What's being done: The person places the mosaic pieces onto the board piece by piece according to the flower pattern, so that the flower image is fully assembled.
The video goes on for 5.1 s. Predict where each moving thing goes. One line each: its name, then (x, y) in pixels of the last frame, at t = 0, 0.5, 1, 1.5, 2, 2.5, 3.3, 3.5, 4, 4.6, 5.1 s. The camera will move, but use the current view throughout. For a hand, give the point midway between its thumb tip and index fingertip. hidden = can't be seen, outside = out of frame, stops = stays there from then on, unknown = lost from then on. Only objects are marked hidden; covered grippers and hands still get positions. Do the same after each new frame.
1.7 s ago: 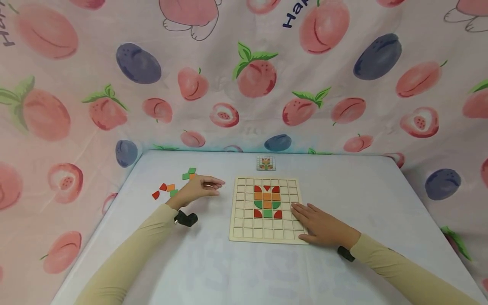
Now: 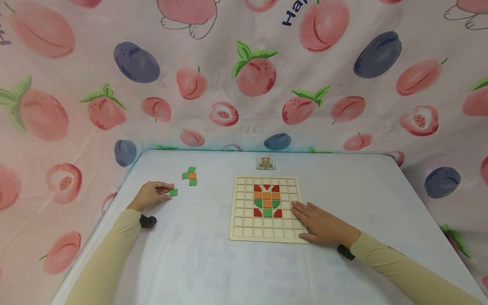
green square tile: (174, 192) (176, 193) (175, 193) (191, 192) (222, 197) (241, 205) (248, 212) stops
left hand: (174, 193) (177, 193) (177, 195) (192, 194) (223, 198) (242, 206) (249, 212) (251, 213) (231, 198) (196, 183) (193, 184)

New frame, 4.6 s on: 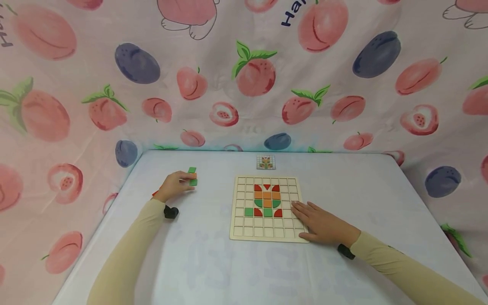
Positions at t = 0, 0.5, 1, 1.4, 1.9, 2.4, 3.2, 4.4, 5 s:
green square tile: (194, 182) (194, 182) (194, 182) (194, 183) (196, 187) (197, 188) (213, 188) (268, 208) (283, 210)
left hand: (197, 183) (194, 184) (193, 183) (194, 184) (198, 187) (198, 189) (215, 190) (270, 210) (285, 211)

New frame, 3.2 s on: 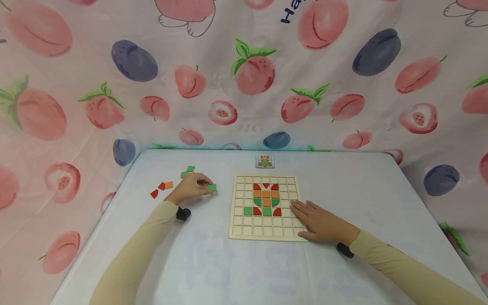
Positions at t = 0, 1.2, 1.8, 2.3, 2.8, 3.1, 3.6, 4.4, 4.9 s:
green square tile: (212, 187) (267, 207) (282, 209) (286, 211) stops
left hand: (214, 189) (269, 209) (284, 210) (287, 212) (287, 213) (286, 211) (271, 206) (203, 184) (189, 175)

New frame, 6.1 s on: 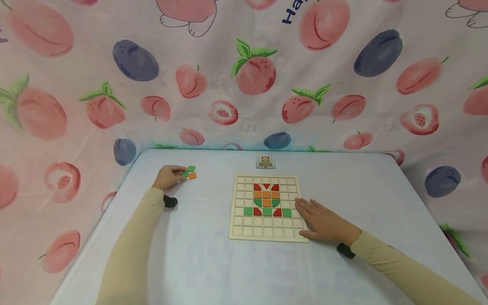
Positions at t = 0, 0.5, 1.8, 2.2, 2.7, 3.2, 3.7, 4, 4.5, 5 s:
green square tile: (185, 174) (184, 175) (189, 174) (213, 179) (246, 199) (265, 216) (267, 220) stops
left hand: (188, 174) (186, 175) (192, 176) (214, 180) (246, 200) (265, 217) (268, 221) (269, 222) (267, 220) (251, 205)

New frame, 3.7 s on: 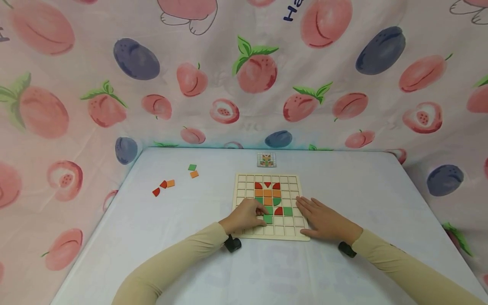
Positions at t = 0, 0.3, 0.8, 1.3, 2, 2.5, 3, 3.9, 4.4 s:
orange square tile: (194, 174) (194, 174) (194, 174) (194, 174) (194, 174) (194, 174) (194, 174) (200, 179) (220, 190)
left hand: (269, 220) (270, 221) (268, 219) (252, 203) (208, 171) (197, 172) (195, 175) (201, 180) (223, 191)

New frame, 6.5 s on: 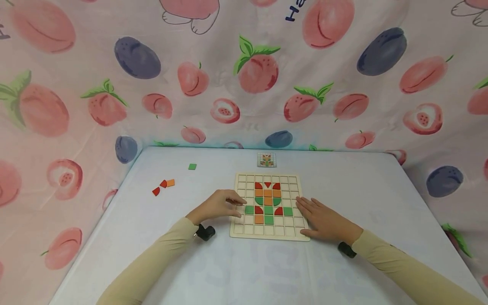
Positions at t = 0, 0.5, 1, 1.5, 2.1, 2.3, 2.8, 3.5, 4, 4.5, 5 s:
orange square tile: (171, 182) (171, 182) (171, 182) (171, 182) (172, 184) (172, 183) (182, 182) (217, 179) (250, 193) (269, 210) (276, 218)
left hand: (245, 209) (204, 182) (177, 177) (172, 183) (174, 184) (174, 184) (183, 184) (219, 181) (251, 195) (270, 212) (279, 219)

